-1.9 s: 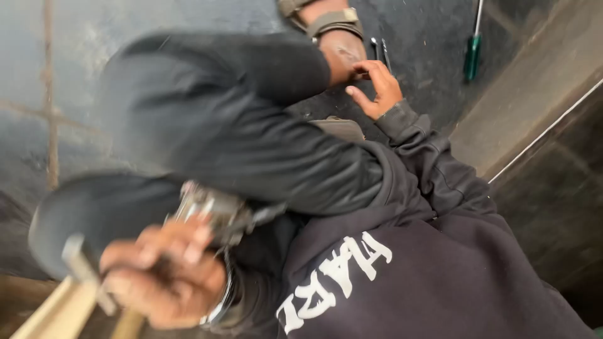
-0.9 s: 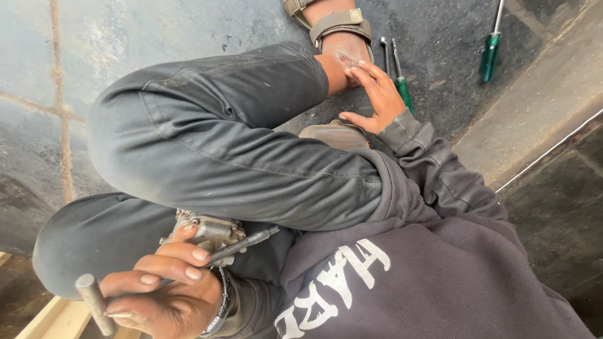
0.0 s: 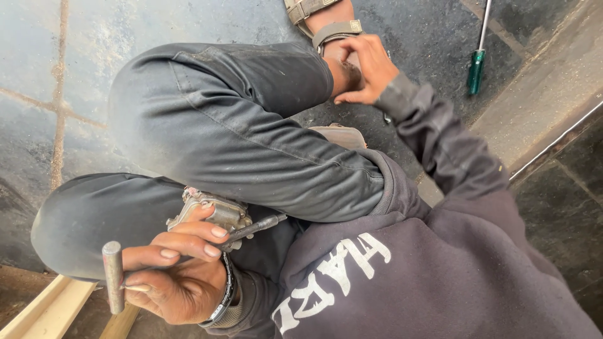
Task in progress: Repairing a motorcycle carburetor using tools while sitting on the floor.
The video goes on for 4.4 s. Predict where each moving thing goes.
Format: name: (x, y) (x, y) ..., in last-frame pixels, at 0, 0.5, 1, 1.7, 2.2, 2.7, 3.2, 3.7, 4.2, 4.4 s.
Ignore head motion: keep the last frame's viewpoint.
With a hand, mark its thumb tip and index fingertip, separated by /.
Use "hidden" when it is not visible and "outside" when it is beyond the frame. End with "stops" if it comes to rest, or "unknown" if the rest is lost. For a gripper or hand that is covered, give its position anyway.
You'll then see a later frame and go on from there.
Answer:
metal T-handle socket wrench: (179, 256) (182, 261) (180, 263) (186, 271) (189, 275) (189, 274) (184, 273) stops
left hand: (129, 285)/(162, 253) (129, 291)/(165, 256) (138, 294)/(172, 257) (146, 298)/(185, 260) (150, 298)/(186, 260) (147, 300)/(185, 259) (145, 298)/(181, 260) (142, 299)/(177, 260) (143, 296)/(178, 255) (144, 293)/(179, 254)
right hand: (337, 99)/(345, 43) (332, 103)/(328, 48) (325, 103)/(329, 56) (323, 101)/(323, 53) (326, 103)/(316, 66) (324, 116)/(325, 77) (317, 111)/(318, 70) (329, 105)/(336, 58) (323, 104)/(322, 57) (324, 104)/(323, 58)

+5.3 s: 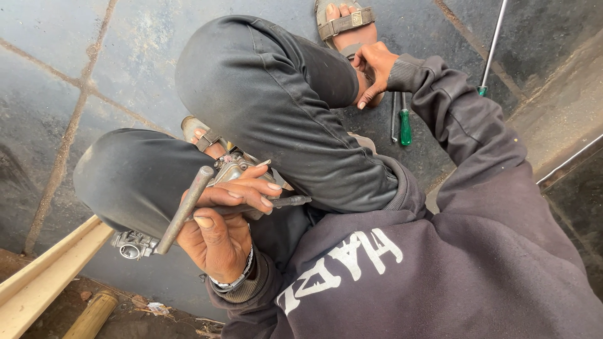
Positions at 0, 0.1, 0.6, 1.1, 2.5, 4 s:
metal T-handle socket wrench: (231, 209) (231, 207) (231, 198) (225, 192) (232, 190) (233, 185)
left hand: (197, 219)/(229, 194) (199, 217)/(228, 193) (195, 209)/(228, 186) (183, 208)/(222, 187) (196, 202)/(229, 181) (197, 196)/(230, 177)
right hand: (363, 108)/(356, 61) (364, 109)/(357, 64) (364, 109)/(356, 62) (367, 110)/(362, 60) (373, 109)/(375, 62) (369, 108)/(372, 70)

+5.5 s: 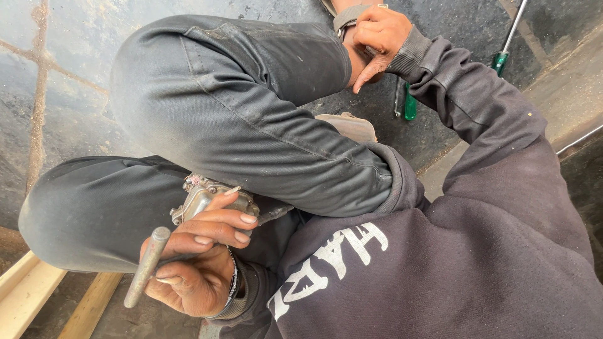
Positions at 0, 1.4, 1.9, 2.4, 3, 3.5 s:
metal T-handle socket wrench: (201, 247) (197, 242) (195, 240) stops
left hand: (159, 277)/(199, 238) (159, 266)/(198, 229) (156, 264)/(195, 228) (152, 259)/(192, 225) (153, 262)/(193, 225) (156, 260)/(197, 225)
right hand: (364, 90)/(365, 44) (365, 86)/(364, 37) (367, 88)/(369, 43) (368, 52)/(369, 37) (363, 44)/(357, 36) (362, 45)/(358, 36)

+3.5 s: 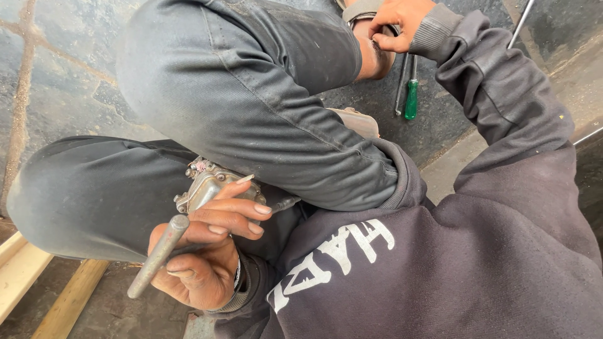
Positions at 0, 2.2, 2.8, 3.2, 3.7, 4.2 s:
metal T-handle socket wrench: (207, 242) (199, 248) (195, 259) (198, 261) (215, 308) (272, 260)
left hand: (169, 264)/(211, 226) (163, 275)/(202, 230) (159, 287)/(199, 239) (158, 294)/(204, 245) (197, 314)/(224, 261) (265, 316)/(248, 290)

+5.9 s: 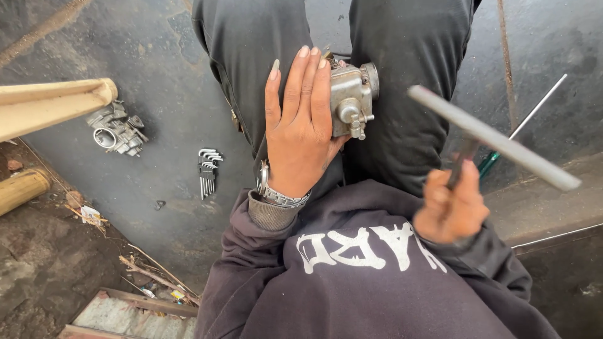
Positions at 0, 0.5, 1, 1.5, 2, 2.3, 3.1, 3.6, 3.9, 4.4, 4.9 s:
metal T-handle socket wrench: (465, 158) (446, 162) (430, 156) (491, 195) (503, 205) (397, 133) (460, 165) (468, 145) (399, 138) stops
left hand: (352, 123)/(322, 63) (354, 117)/(319, 60) (349, 117)/(319, 64) (350, 121)/(318, 63) (349, 118)/(316, 66) (351, 117)/(314, 68) (348, 121)/(314, 72) (347, 126)/(329, 68) (351, 118)/(326, 74) (336, 110)/(324, 77) (335, 111)/(324, 77)
right hand: (431, 180)/(445, 157) (419, 188)/(437, 166) (409, 176)/(426, 148) (443, 210)/(471, 180) (439, 191)/(431, 176) (394, 166)/(388, 153) (418, 179)/(414, 160) (437, 172)/(446, 132) (395, 164)/(406, 129) (395, 167)/(400, 133) (394, 172)/(398, 138)

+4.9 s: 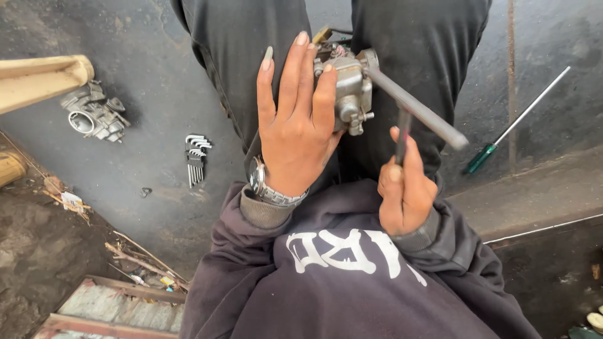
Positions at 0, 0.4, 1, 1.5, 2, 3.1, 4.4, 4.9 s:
metal T-handle socket wrench: (402, 138) (394, 138) (397, 131) (388, 134) (401, 129) (527, 246) (403, 132) (401, 122)
left hand: (336, 105)/(327, 68) (340, 104)/(325, 67) (343, 109)/(323, 65) (344, 111)/(321, 68) (344, 113)/(323, 69) (342, 112)/(319, 70) (345, 116)/(332, 63) (351, 115)/(332, 62)
right hand: (394, 172)/(401, 136) (389, 164)/(397, 128) (391, 165)/(395, 128) (384, 160)/(387, 126) (388, 156)/(376, 151) (447, 214)/(430, 201) (407, 166)/(419, 139) (398, 175)/(396, 148)

